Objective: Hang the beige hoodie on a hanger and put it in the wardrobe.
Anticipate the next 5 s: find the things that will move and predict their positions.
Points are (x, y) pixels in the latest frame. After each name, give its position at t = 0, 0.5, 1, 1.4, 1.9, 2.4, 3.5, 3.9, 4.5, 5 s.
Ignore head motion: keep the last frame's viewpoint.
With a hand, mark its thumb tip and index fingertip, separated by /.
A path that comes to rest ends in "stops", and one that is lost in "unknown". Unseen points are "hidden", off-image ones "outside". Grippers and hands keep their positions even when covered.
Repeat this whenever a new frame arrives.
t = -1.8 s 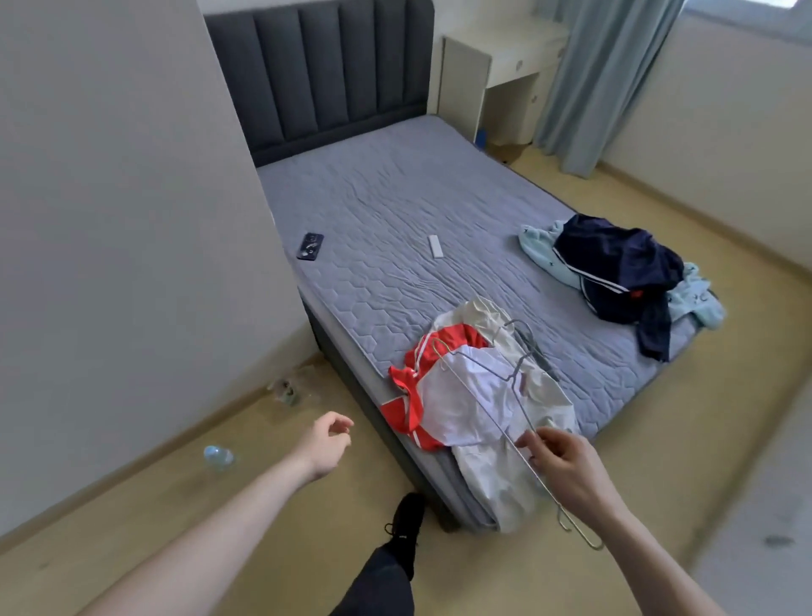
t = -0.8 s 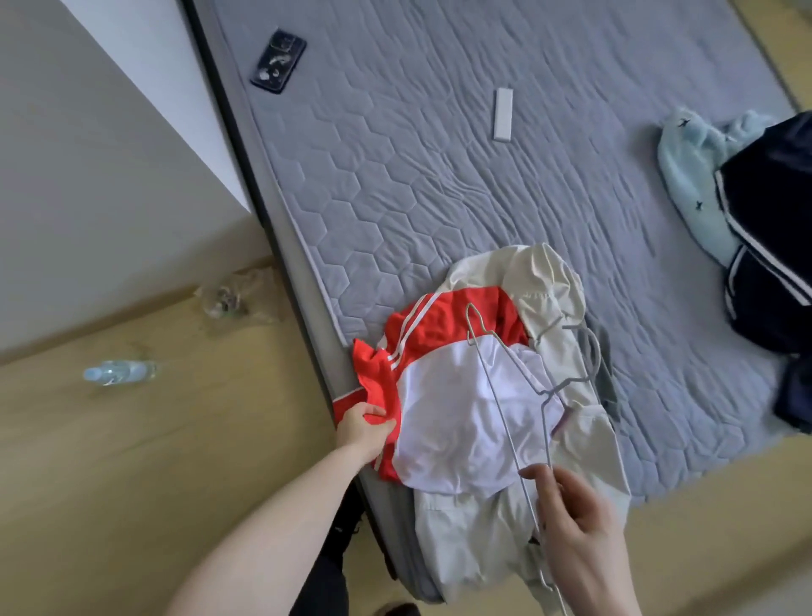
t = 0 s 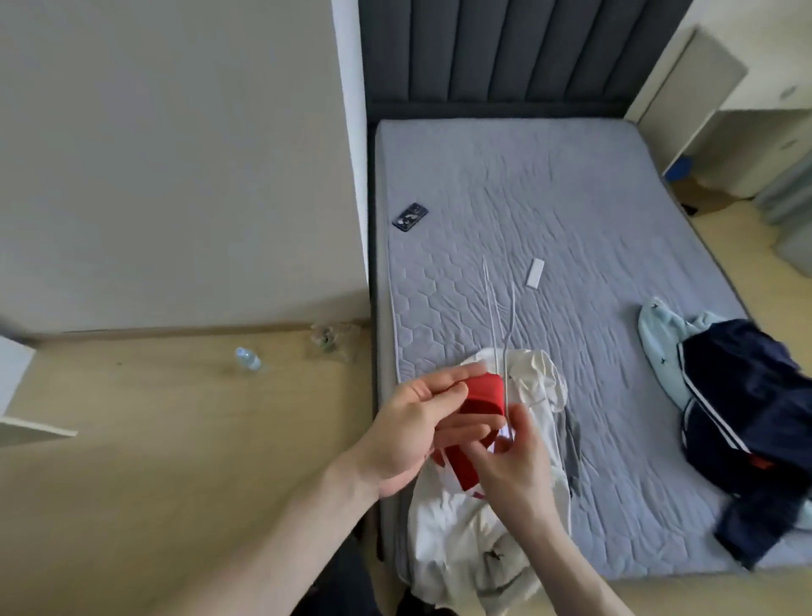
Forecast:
red and white track jacket: (475, 425) (366, 466) (239, 467) (177, 475) (176, 482) (165, 493) outside outside outside outside
white wire hanger: (501, 362) (397, 284) (161, 316) (57, 339) (46, 307) outside outside outside outside outside
left hand: (463, 388)/(488, 373) (309, 456)/(296, 446) (183, 486)/(186, 494) (128, 500)/(117, 530) (120, 547)/(105, 575) (71, 481)/(95, 470) outside outside outside outside
right hand: (457, 435)/(481, 426) (389, 349)/(415, 373) (167, 376)/(177, 407) (80, 392)/(46, 441) (47, 371)/(61, 391) (1, 415)/(9, 433) outside/(4, 536) outside outside/(35, 553) (98, 426)/(34, 453)

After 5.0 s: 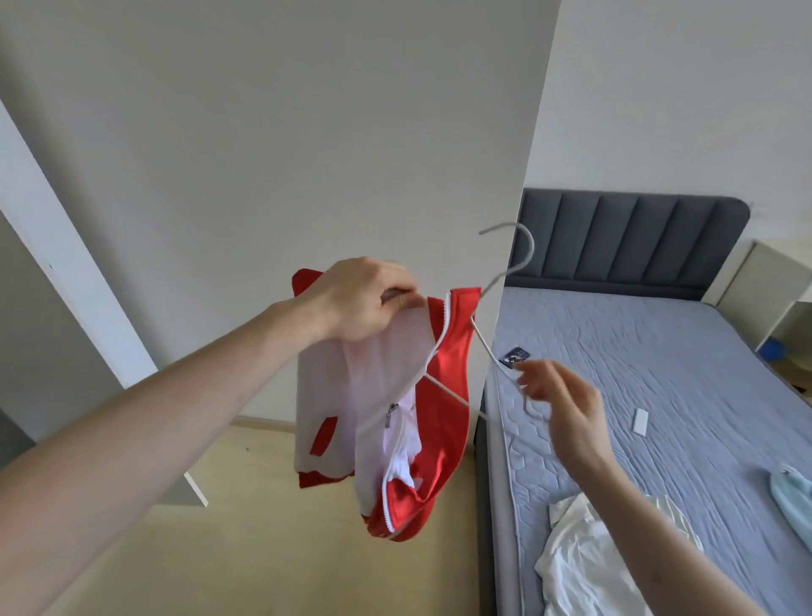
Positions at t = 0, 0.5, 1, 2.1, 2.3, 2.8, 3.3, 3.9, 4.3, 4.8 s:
red and white track jacket: (387, 400) (352, 423) (374, 427) (453, 451) (516, 465) (679, 539) (698, 552) (582, 520) (563, 532) (567, 540)
white wire hanger: (467, 343) (457, 299) (402, 305) (504, 328) (564, 355) (728, 469) (678, 490) (558, 470) (527, 462) (517, 461)
left hand: (423, 294)/(397, 306) (406, 261)/(386, 276) (346, 287)/(326, 303) (450, 329)/(427, 352) (510, 357)/(488, 381) (681, 461)/(646, 476) (644, 496)/(644, 509) (536, 474)/(540, 478) (506, 472)/(508, 475) (534, 506)/(530, 503)
right hand: (540, 365)/(516, 371) (433, 449)/(436, 456) (542, 357)/(532, 360) (626, 362)/(577, 372) (640, 404)/(626, 402) outside/(793, 502) (757, 499)/(750, 500) (604, 474)/(599, 483) (560, 514)/(567, 516) (544, 529)/(556, 529)

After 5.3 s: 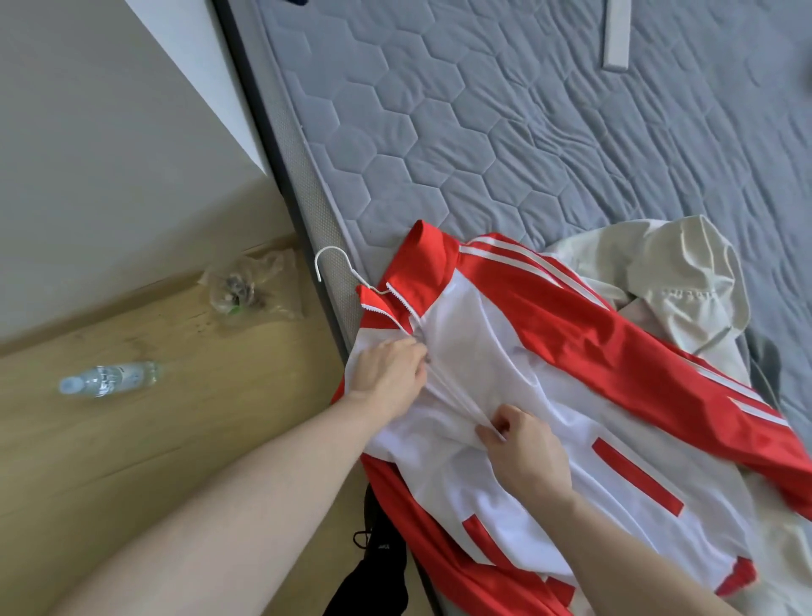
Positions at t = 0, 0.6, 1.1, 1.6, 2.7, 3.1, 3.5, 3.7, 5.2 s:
red and white track jacket: (520, 425) (519, 420) (581, 569) hidden hidden hidden hidden hidden hidden
white wire hanger: (379, 292) (356, 285) hidden hidden hidden hidden hidden hidden hidden
left hand: (419, 358)/(418, 364) (364, 369)/(358, 384) outside unknown
right hand: (489, 426)/(501, 440) (503, 451)/(518, 419) outside unknown

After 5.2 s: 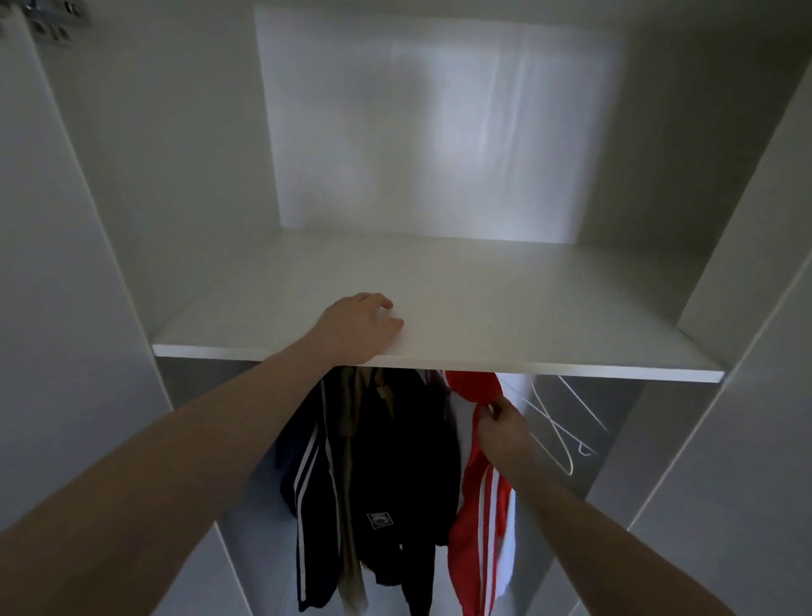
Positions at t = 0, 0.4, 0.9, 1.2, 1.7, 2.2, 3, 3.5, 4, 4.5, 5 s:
red and white track jacket: (480, 495) (465, 495) (439, 498) stops
copper wire hanger: (543, 419) (543, 419) (543, 419) (543, 419) (543, 419) (526, 408) (499, 409) (498, 405) (478, 455) outside hidden
left hand: (397, 316)/(389, 304) (395, 317)/(389, 307) (395, 318)/(390, 307) (394, 320)/(389, 311) (391, 320)/(388, 312) (395, 320)/(389, 312) (390, 322)/(387, 310) (392, 321)/(387, 310) (394, 319)/(391, 313) (450, 527)/(468, 518) outside
right hand: (487, 409)/(479, 411) (461, 396)/(453, 397) (432, 416)/(431, 429) (438, 425)/(444, 428) (541, 441)/(564, 416) (543, 448)/(556, 428) (505, 444)/(497, 439) (507, 451)/(494, 444) (534, 555)/(515, 544) outside unknown

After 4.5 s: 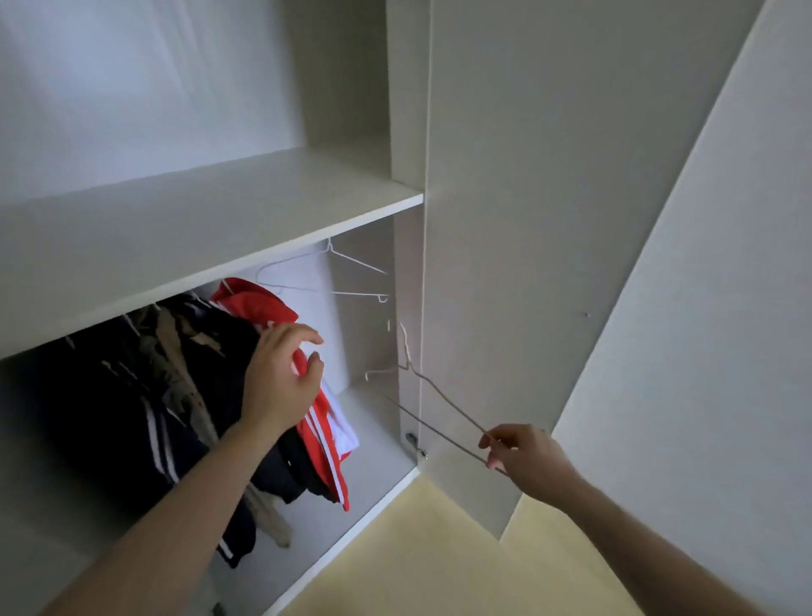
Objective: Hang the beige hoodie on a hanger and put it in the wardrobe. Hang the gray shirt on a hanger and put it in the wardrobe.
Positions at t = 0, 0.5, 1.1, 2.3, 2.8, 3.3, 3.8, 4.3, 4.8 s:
copper wire hanger: (416, 396) outside hidden hidden hidden hidden hidden hidden hidden
left hand: (311, 358)/(320, 344) (573, 567)/(573, 512) outside unknown
right hand: (497, 442)/(481, 452) outside unknown

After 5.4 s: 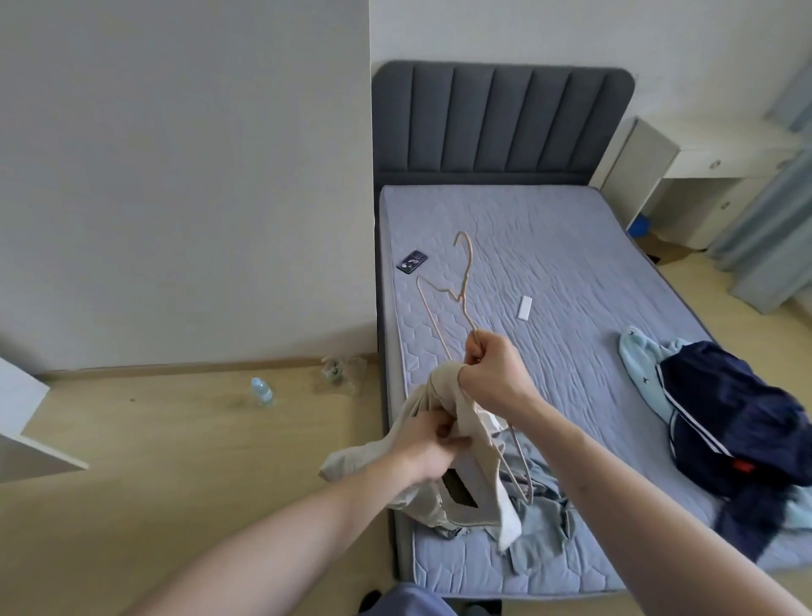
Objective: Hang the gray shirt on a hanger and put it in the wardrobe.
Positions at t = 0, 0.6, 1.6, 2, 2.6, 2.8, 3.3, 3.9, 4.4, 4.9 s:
copper wire hanger: (463, 337) (540, 355) (649, 414) (684, 406) (580, 358) (620, 374) (700, 383) (587, 336) (548, 338) (582, 356)
beige hoodie: (431, 457) (424, 438) (508, 455) (529, 452) (505, 459) (510, 455) (545, 449) (484, 449) (474, 474) (470, 436)
left hand: (473, 439)/(464, 434) (383, 426)/(371, 423) (491, 441)/(494, 428) (484, 426)/(494, 432) (592, 368)/(568, 370) (523, 428)/(510, 397) (475, 391)/(476, 398) (568, 349)/(545, 352) (449, 424)/(444, 427) (413, 322)/(390, 340)
right hand: (475, 377)/(481, 360) (540, 388)/(553, 378) (606, 405)/(604, 404) (644, 413)/(643, 398) (558, 394)/(596, 386) (597, 392)/(610, 384) (684, 407)/(699, 398) (582, 363)/(599, 353) (551, 369)/(565, 352) (588, 384)/(604, 378)

